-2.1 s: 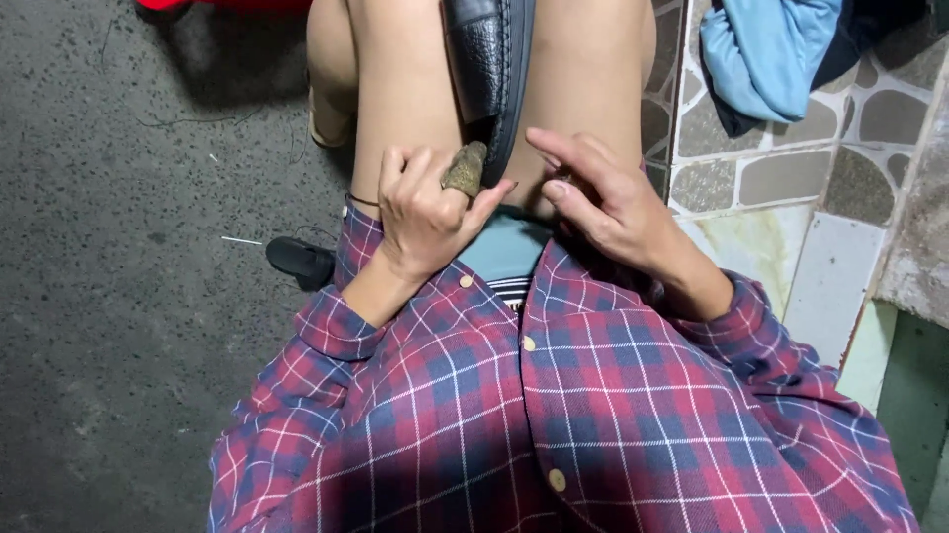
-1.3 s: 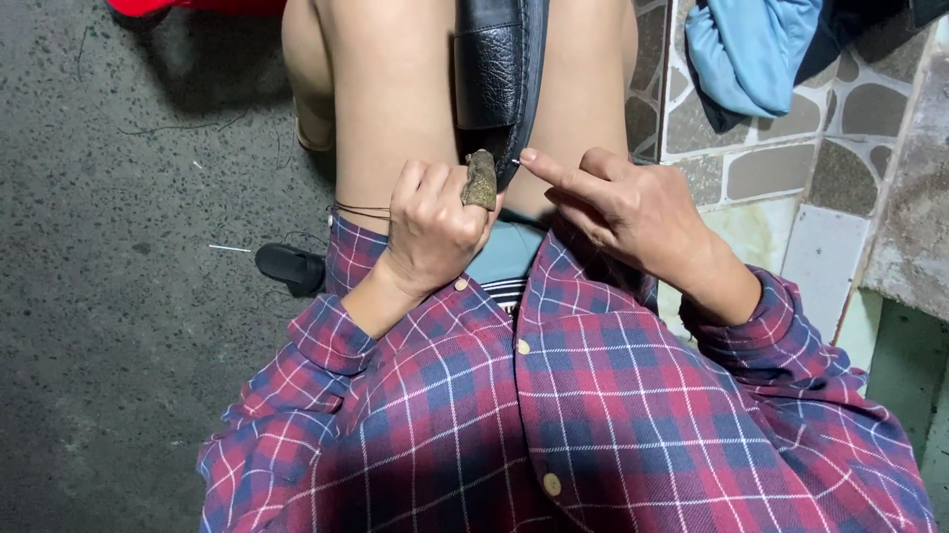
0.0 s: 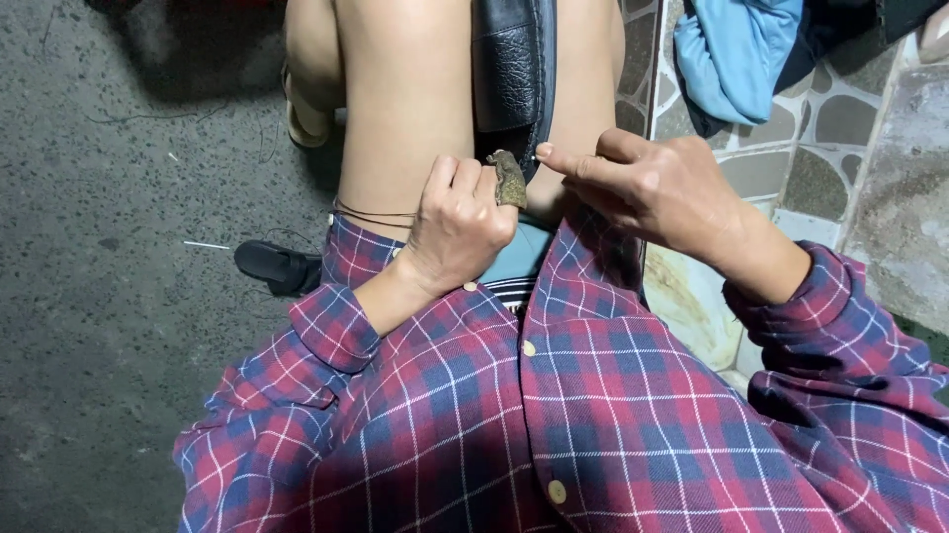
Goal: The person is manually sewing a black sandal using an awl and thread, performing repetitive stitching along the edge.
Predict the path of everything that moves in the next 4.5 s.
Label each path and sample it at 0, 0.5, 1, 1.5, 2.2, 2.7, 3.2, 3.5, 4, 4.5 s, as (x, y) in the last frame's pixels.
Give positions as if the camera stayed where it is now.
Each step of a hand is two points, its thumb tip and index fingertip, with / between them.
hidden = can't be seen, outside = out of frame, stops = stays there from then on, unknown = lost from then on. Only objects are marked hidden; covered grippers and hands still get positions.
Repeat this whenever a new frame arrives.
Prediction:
black thread: (375, 218) (368, 216) (368, 218) (366, 215) (374, 214) (373, 213) (363, 196) (362, 195) (357, 190) (366, 194)
left hand: (486, 191)/(489, 208) (475, 190)/(483, 214) (478, 194)/(483, 217) (474, 194)/(481, 220) (508, 189)/(507, 212) (507, 189)/(502, 208) (505, 175)/(465, 214) (504, 158)/(460, 203) (493, 194)/(468, 195) (513, 176)/(477, 194)

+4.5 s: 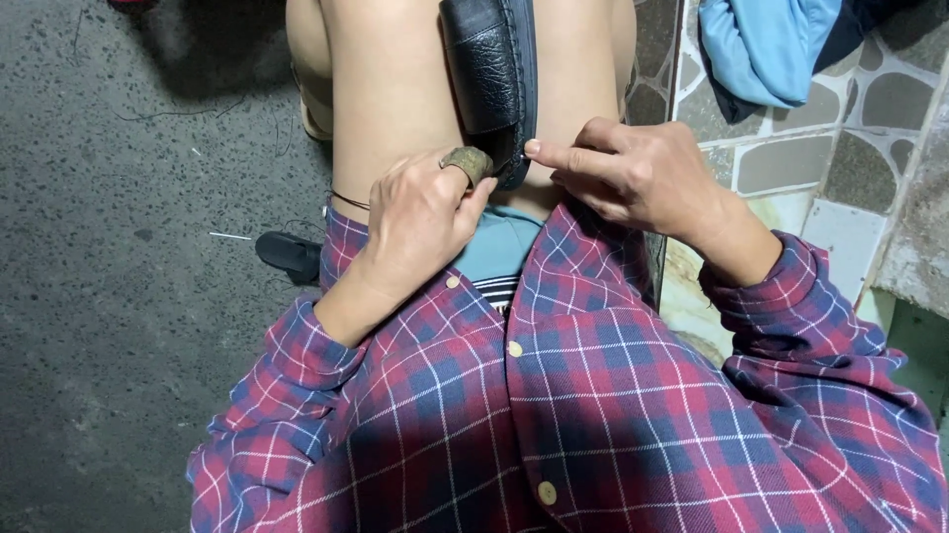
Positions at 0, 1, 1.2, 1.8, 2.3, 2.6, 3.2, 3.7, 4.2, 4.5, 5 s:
black thread: (350, 201) (379, 219) (377, 214) (513, 199) (515, 204) (514, 198) (343, 216) (343, 216) (535, 106) stops
left hand: (500, 180)/(464, 198) (525, 214)/(513, 230) (523, 198)/(522, 203) (549, 85)/(553, 70) (591, 92)/(580, 75) (615, 105)/(584, 71) (532, 69)/(506, 81) (533, 192)/(478, 198) (526, 184)/(477, 198) stops
right hand: (562, 173)/(533, 158) (566, 178)/(539, 159) (565, 175)/(537, 160) (561, 174)/(535, 156) (565, 170)/(539, 155) (557, 174)/(559, 145) (553, 156)/(559, 150) (573, 182)/(561, 180) (563, 134)/(563, 128) (556, 124)/(559, 124) (565, 130)/(558, 124)

